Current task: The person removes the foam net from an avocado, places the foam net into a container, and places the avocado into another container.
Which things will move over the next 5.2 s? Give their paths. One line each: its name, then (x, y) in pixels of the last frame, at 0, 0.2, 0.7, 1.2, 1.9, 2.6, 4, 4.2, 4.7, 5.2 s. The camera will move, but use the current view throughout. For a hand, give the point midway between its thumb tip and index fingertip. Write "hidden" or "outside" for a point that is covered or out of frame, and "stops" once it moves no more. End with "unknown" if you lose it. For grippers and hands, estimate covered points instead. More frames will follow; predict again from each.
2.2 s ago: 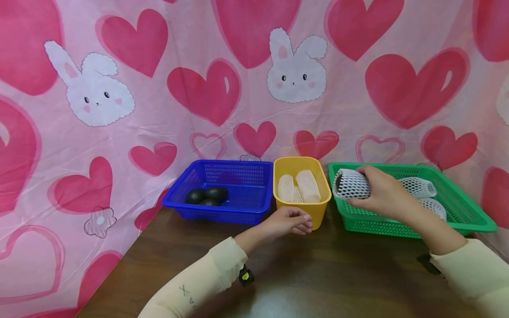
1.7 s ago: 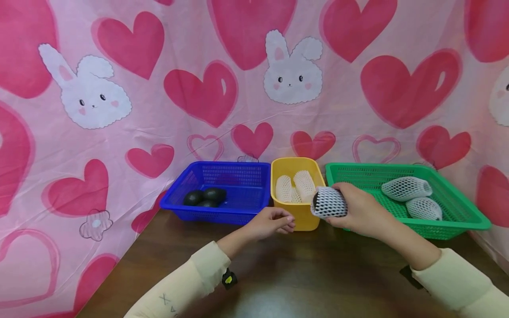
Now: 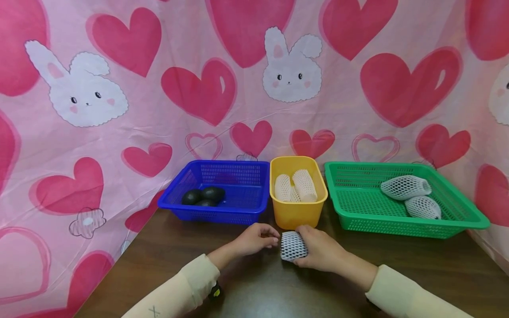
dark green avocado: (296, 246) (296, 246) (296, 247) (298, 247) (299, 247) (299, 247) (284, 242) (282, 241) (277, 238) (275, 237)
white foam net: (295, 246) (295, 246) (296, 247) (298, 247) (299, 247) (299, 247) (302, 245) (305, 244) (313, 238) (320, 227)
left hand: (279, 242) (280, 243) (282, 243) (284, 243) (290, 243) (292, 248) (283, 243) (281, 242) (275, 238) (272, 237)
right hand: (294, 251) (294, 249) (299, 250) (303, 251) (302, 252) (305, 253) (315, 254) (317, 253) (326, 246) (332, 236)

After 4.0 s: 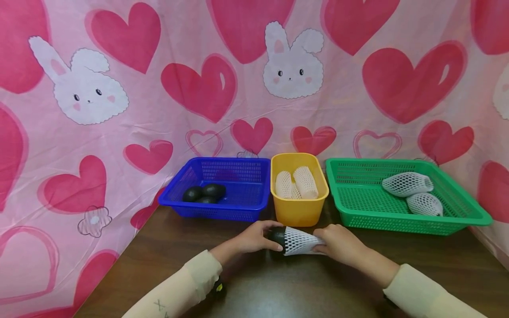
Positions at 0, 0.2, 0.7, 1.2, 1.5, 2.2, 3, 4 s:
dark green avocado: (284, 238) (282, 237) (278, 234) (275, 234) stops
white foam net: (302, 241) (305, 241) (313, 235) (320, 223) (318, 209) (308, 171) (294, 170) (286, 177)
left hand: (283, 239) (281, 238) (276, 235) (273, 234) stops
right hand: (315, 250) (318, 249) (327, 243) (332, 232) (326, 218) (313, 177) (297, 173) (288, 182)

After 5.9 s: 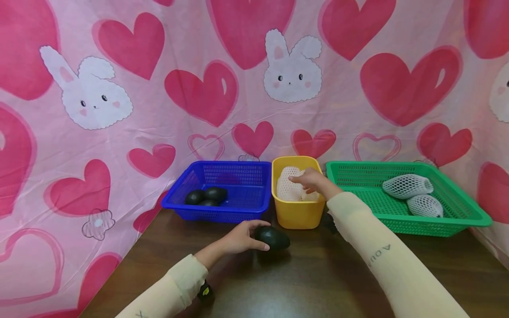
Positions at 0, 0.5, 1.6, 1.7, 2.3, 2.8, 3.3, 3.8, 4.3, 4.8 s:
dark green avocado: (272, 238) (270, 235) (245, 195) (243, 193) (233, 183) (232, 183) (235, 187) (237, 190) (238, 194) (239, 194)
left hand: (271, 238) (268, 234) (241, 196) (239, 193) (229, 184) (229, 185) (234, 188) (235, 191) stops
right hand: (297, 180) (297, 176) (281, 176) (278, 180) (265, 205) (261, 219) (259, 213) stops

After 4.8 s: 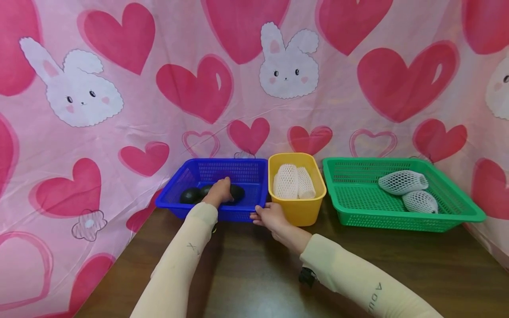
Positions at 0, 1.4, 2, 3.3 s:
left hand: (230, 193) (232, 185) (241, 182) (295, 206)
right hand: (256, 209) (259, 212) (279, 214) (338, 185)

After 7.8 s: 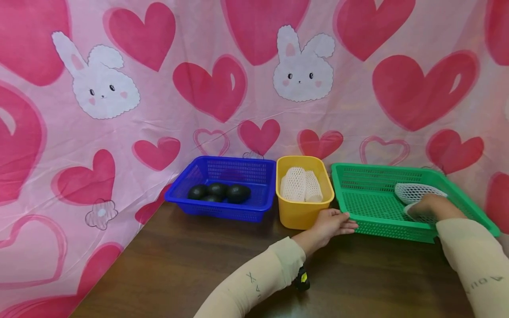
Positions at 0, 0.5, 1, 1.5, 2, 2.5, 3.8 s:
avocado in white foam net: hidden hidden (405, 186) (390, 173) (371, 181) (353, 193) (312, 233)
left hand: (353, 217) (353, 217) (353, 217) (349, 222) (334, 226) (311, 220) (282, 227)

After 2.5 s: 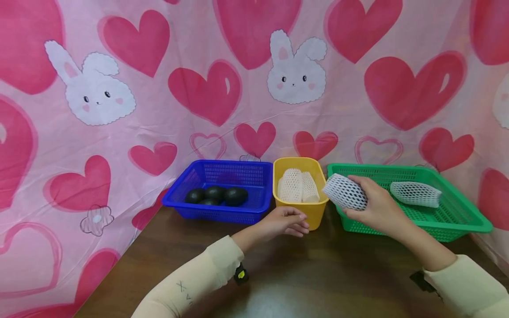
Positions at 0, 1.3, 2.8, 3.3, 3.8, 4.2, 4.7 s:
avocado in white foam net: (348, 193) (309, 234) (300, 249) (302, 247) stops
left hand: (308, 220) (280, 229) (281, 246) (282, 243) (285, 240) (289, 243) (293, 248)
right hand: (347, 195) (308, 238) (300, 251) (308, 249) stops

